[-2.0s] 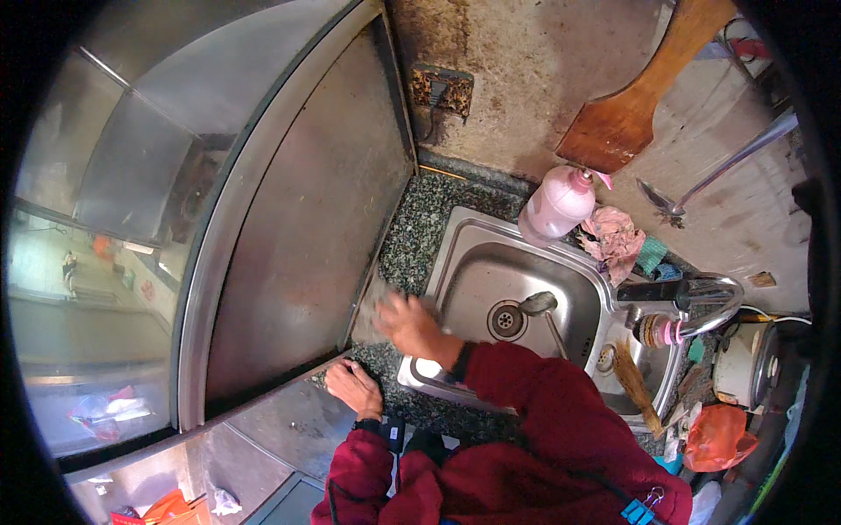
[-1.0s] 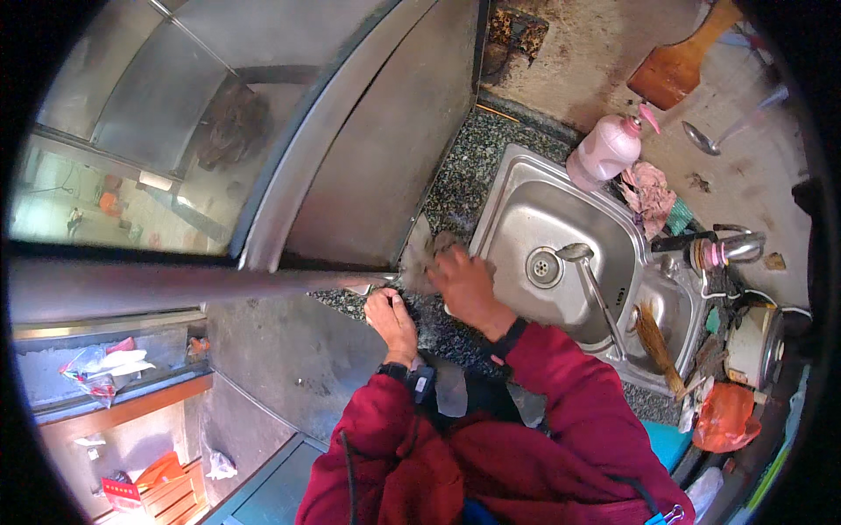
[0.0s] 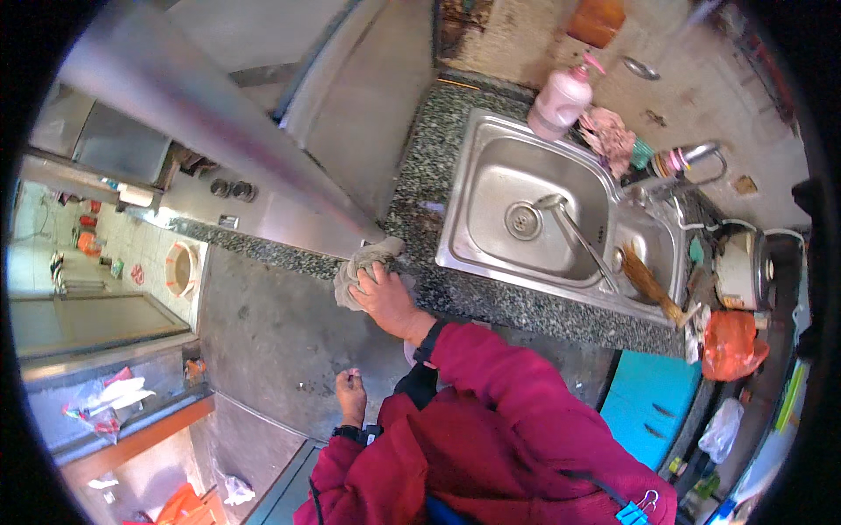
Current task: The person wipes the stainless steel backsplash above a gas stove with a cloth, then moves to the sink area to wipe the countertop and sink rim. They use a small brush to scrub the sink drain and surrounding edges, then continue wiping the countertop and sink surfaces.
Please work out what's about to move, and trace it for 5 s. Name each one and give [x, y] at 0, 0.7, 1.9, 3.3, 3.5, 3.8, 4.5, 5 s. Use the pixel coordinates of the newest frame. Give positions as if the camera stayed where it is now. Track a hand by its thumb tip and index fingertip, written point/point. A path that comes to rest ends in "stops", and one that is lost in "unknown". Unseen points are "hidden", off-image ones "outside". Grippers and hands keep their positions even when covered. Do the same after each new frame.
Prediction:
grey-brown cleaning cloth: [364, 270] [388, 259] [421, 267] hidden hidden [416, 258] [446, 271] [407, 259]
steel wool scrubber: hidden hidden hidden [516, 313] [515, 313] [519, 319] [543, 355] [530, 306]
left hand: [356, 372]/[355, 373] [440, 317]/[416, 273] [413, 278]/[417, 247] [463, 274]/[468, 234] [459, 272]/[463, 232] [424, 273]/[418, 232] [435, 292]/[443, 263] [411, 280]/[401, 250]
right hand: [374, 303]/[359, 288] [425, 300]/[423, 274] [504, 419]/[511, 413] [501, 326]/[504, 323] [500, 325]/[506, 319] [501, 357]/[508, 351] [544, 374]/[553, 367] [534, 319]/[548, 310]

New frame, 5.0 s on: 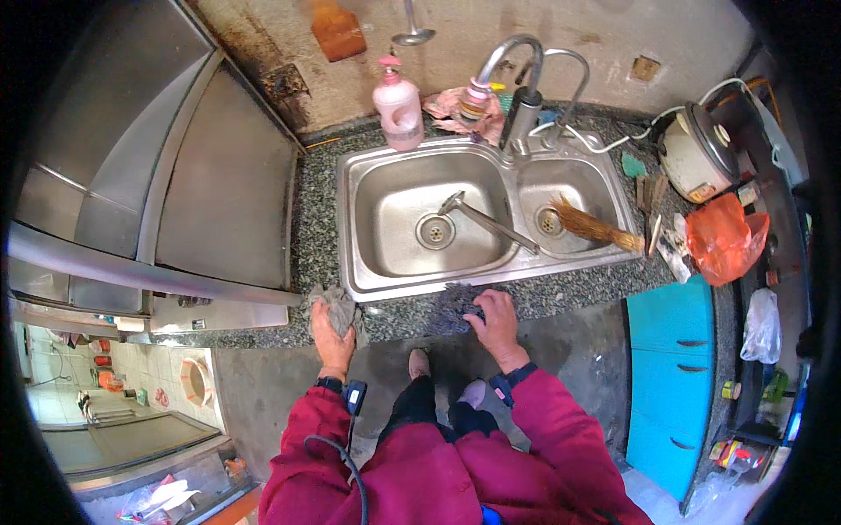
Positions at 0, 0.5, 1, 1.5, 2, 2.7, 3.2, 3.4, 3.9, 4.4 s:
grey-brown cleaning cloth: [334, 308] [330, 252] [328, 174] [329, 282] [312, 277] [323, 280] stops
steel wool scrubber: [456, 307] [467, 305] [473, 305] [466, 304] [511, 295] [474, 303] stops
long-handled metal spatula: [482, 219] [482, 219] [482, 219] [482, 219] [482, 219] [480, 215] [565, 233] [608, 240] [627, 253] [628, 261]
left hand: [347, 325]/[325, 303] [345, 270]/[322, 246] [337, 180]/[318, 165] [339, 298]/[317, 274] [326, 287]/[300, 273] [368, 309]/[355, 289] [584, 275]/[589, 272] [608, 274]/[611, 280] [621, 287]/[619, 289] [618, 287]/[613, 289]
right hand: [467, 317]/[477, 303] [485, 311]/[492, 300] [491, 312]/[498, 299] [478, 314]/[489, 300] [524, 302]/[533, 278] [507, 240]/[507, 235] [589, 326]/[615, 284] [631, 315]/[643, 290] [675, 256]/[675, 250] [672, 256]/[675, 251]

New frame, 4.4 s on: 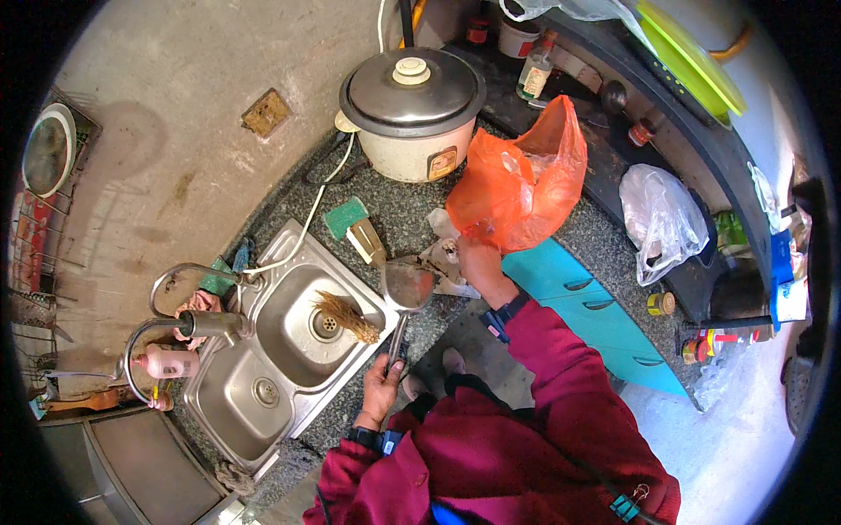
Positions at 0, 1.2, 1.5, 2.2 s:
long-handled metal spatula: [401, 322] [418, 314] [415, 313] [401, 315]
left hand: [400, 364]/[399, 365] [401, 349]/[392, 349] [401, 345]/[392, 345] [393, 348]/[386, 348]
right hand: [464, 255]/[465, 246] [446, 259]/[451, 260] [448, 259]/[450, 262] [453, 251]/[449, 242]

